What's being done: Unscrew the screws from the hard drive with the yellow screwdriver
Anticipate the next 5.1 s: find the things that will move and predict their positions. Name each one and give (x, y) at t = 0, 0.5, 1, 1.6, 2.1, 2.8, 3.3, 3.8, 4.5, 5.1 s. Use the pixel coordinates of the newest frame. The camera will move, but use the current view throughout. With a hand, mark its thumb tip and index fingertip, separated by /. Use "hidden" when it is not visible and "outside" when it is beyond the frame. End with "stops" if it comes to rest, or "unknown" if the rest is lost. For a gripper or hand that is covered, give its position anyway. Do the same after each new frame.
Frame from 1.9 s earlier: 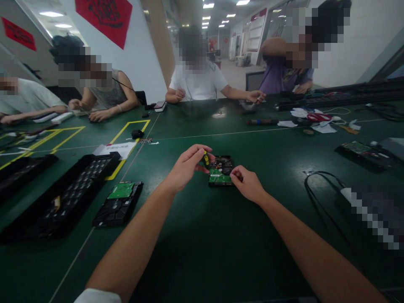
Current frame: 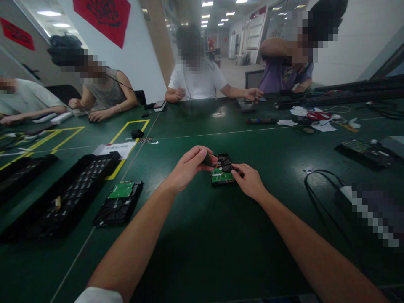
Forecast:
left hand: (207, 150)/(211, 153) (207, 150)/(211, 149) (209, 151)/(214, 152) (209, 153)/(212, 153) (205, 151)/(212, 154) (207, 152)/(210, 154) (207, 154)/(212, 154) (207, 154)/(214, 158) (208, 155)/(210, 155) (211, 157)/(217, 159)

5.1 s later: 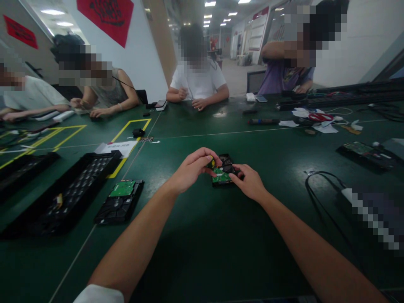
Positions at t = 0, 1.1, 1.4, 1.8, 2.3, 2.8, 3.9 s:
left hand: (213, 157)/(218, 159) (215, 159)/(220, 162) (215, 160)/(218, 162) (214, 160)/(220, 161) (217, 159)/(219, 162) (215, 157)/(217, 157) (212, 154)/(217, 150)

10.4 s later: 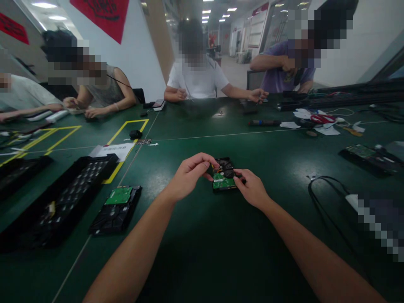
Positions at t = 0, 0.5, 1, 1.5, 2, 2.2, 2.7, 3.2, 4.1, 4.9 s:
left hand: (210, 162)/(218, 164) (206, 159)/(214, 160) (208, 160)/(216, 163) (208, 160)/(214, 162) (214, 164)/(219, 164) (212, 164)/(217, 163) (218, 166)/(221, 167) stops

